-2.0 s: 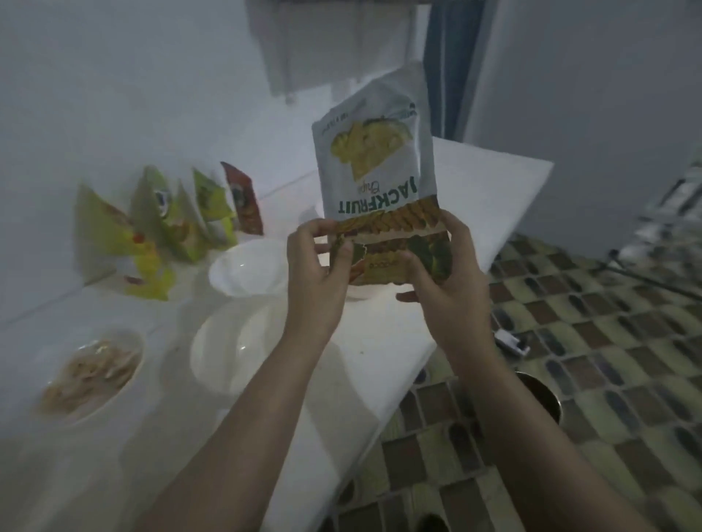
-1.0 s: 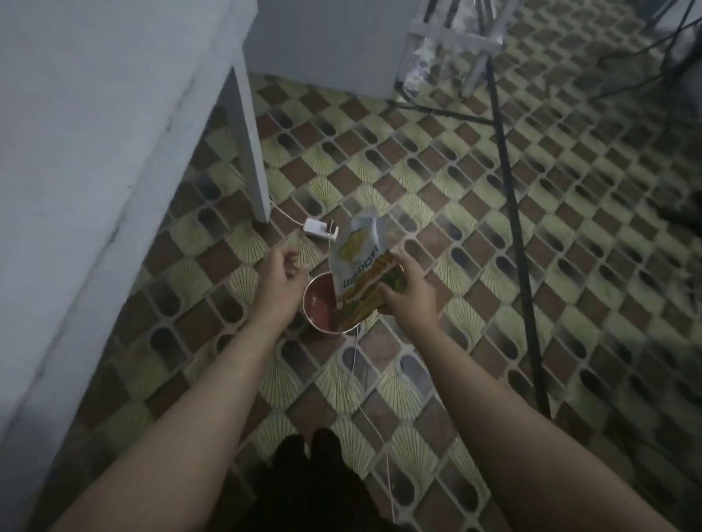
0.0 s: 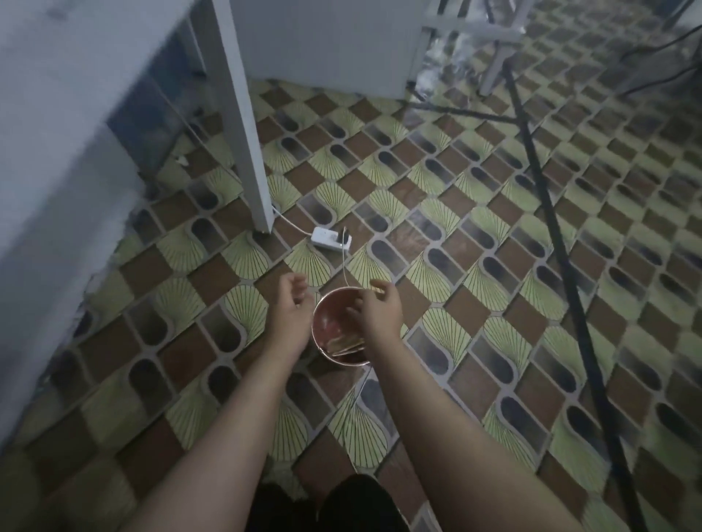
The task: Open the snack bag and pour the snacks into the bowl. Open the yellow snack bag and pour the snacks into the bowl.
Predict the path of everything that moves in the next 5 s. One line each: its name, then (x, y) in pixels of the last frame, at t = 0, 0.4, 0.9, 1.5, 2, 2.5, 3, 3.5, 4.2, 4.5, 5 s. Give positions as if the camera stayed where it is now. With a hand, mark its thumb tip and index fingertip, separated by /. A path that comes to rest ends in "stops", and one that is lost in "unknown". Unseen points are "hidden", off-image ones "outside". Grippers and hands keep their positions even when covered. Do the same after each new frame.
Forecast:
left hand: (311, 289)/(308, 275) outside unknown
right hand: (366, 293)/(369, 281) outside unknown

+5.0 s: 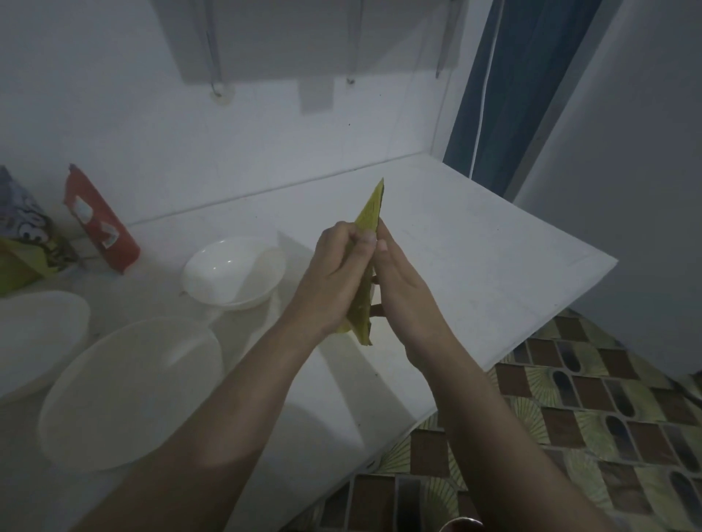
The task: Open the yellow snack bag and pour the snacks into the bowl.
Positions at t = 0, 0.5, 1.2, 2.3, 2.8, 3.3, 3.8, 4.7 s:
yellow snack bag: (363, 272) (351, 286) (332, 300) (346, 279) (350, 244) (367, 222) (258, 196) outside
left hand: (372, 231)/(376, 243) (351, 247)/(361, 265) (346, 261)/(346, 280) (337, 228)/(332, 259) (339, 223)/(321, 236) (320, 188)/(331, 211) (195, 187)/(224, 191) outside
right hand: (382, 232)/(370, 205) (366, 243)/(346, 215) (350, 254)/(353, 290) (358, 220)/(366, 245) (387, 227)/(390, 248) (419, 213)/(416, 240) (317, 181)/(326, 215) outside

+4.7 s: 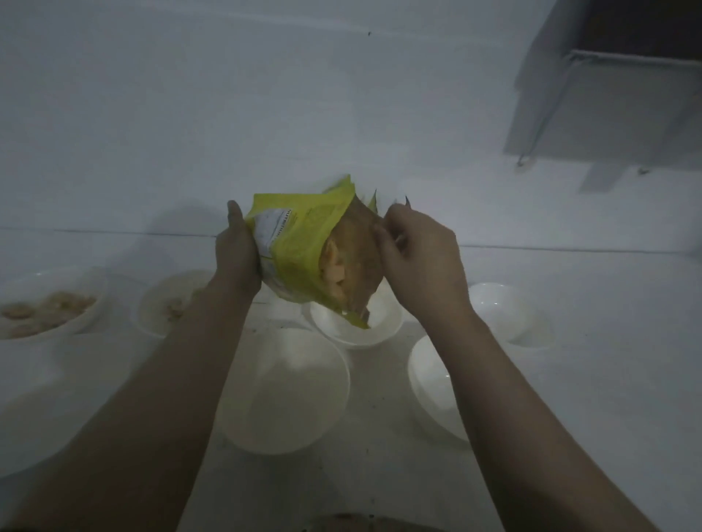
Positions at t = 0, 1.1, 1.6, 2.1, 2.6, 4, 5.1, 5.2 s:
yellow snack bag: (313, 248) (305, 241) (308, 238) (308, 235) (309, 230) (305, 229) stops
left hand: (234, 202)/(265, 221) (246, 180)/(246, 213) (251, 173)/(248, 207) (249, 170)/(247, 205) (247, 163)/(244, 199) (240, 162)/(238, 195) (234, 159)/(238, 200) (231, 161)/(239, 199)
right hand: (379, 225)/(390, 245) (368, 239)/(365, 241) (375, 241)/(370, 244) (375, 238)/(372, 241) (377, 239)/(371, 241) (377, 234)/(374, 236) (373, 222)/(369, 222) (369, 218)/(366, 219)

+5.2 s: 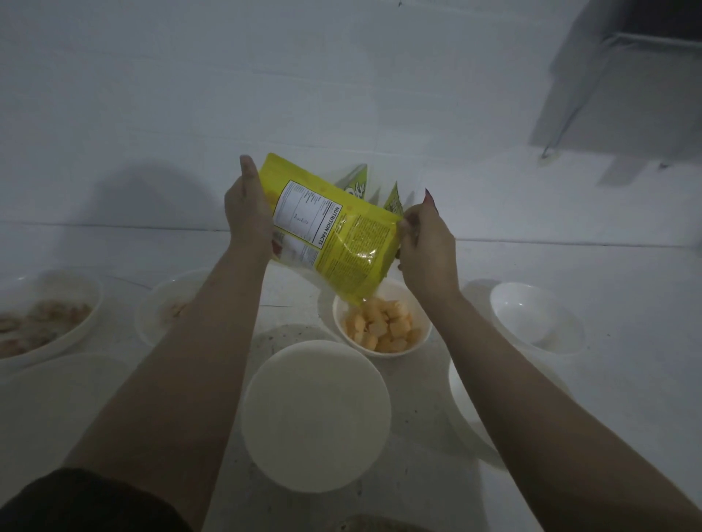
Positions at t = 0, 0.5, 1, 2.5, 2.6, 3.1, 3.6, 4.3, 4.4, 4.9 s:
yellow snack bag: (330, 227) (328, 227) (317, 223) (506, 251) (524, 255) (548, 264) (546, 261) (554, 253) (548, 256) (574, 267)
left hand: (249, 152)/(256, 196) (243, 155)/(251, 198) (222, 158)/(242, 197) (424, 194)/(434, 206) (443, 200)/(453, 206) (495, 196)/(510, 218) (502, 193)/(497, 224) (519, 185)/(510, 228) (522, 192)/(511, 229) (557, 198)/(537, 235)
right hand: (403, 218)/(400, 219) (402, 224)/(398, 229) (399, 198)/(391, 203) (598, 225)/(585, 227) (612, 230)/(600, 234) (599, 267)/(598, 274) (599, 263)/(599, 270) (608, 259)/(597, 263) (599, 262)/(583, 261) (585, 220)/(567, 226)

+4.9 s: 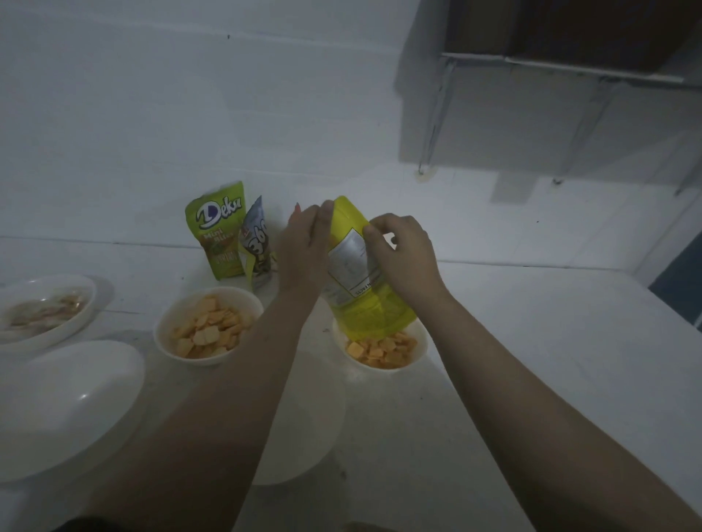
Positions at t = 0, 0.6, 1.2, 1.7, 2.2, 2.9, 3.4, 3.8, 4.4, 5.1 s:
yellow snack bag: (362, 274) (373, 269) (392, 258) (396, 262) (393, 274) (407, 275) (401, 269) (366, 257) (403, 248) outside
left hand: (324, 203)/(318, 241) (351, 237)/(301, 222) (369, 227)/(359, 212) (374, 219)/(365, 215) (371, 235)/(372, 230) (377, 294)/(383, 277) (360, 229)/(374, 227) (320, 220)/(326, 212) (347, 236)/(353, 232) outside
right hand: (366, 227)/(361, 233) (402, 214)/(396, 223) (460, 244)/(462, 226) (454, 237)/(433, 239) (442, 245)/(433, 246) (461, 231)/(450, 240) (438, 240)/(437, 247) (399, 306)/(401, 299) (469, 308)/(464, 299) unknown

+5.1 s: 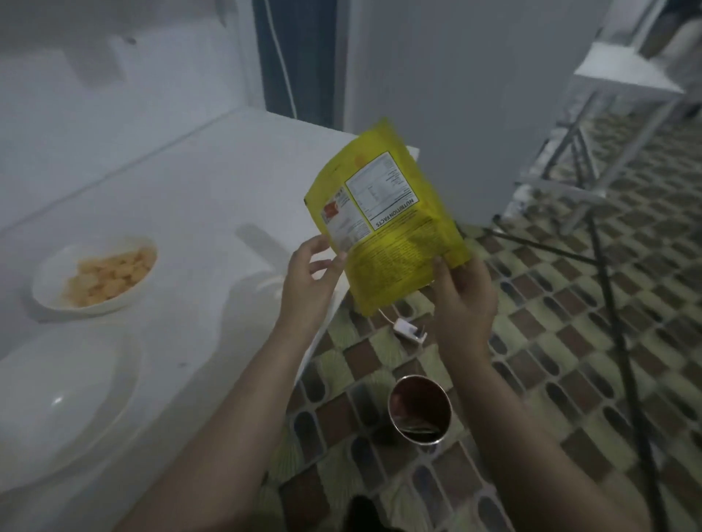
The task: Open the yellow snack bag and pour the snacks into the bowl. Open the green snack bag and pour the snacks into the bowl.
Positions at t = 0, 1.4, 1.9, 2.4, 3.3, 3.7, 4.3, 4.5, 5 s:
yellow snack bag: (386, 217) (426, 395) (421, 401) (416, 407) hidden hidden hidden hidden hidden
left hand: (342, 251)/(329, 234) (392, 396)/(391, 389) (393, 397)/(391, 389) (396, 397)/(392, 387) (221, 266)/(203, 219) unknown
right hand: (440, 258)/(438, 249) (449, 402)/(447, 398) unknown

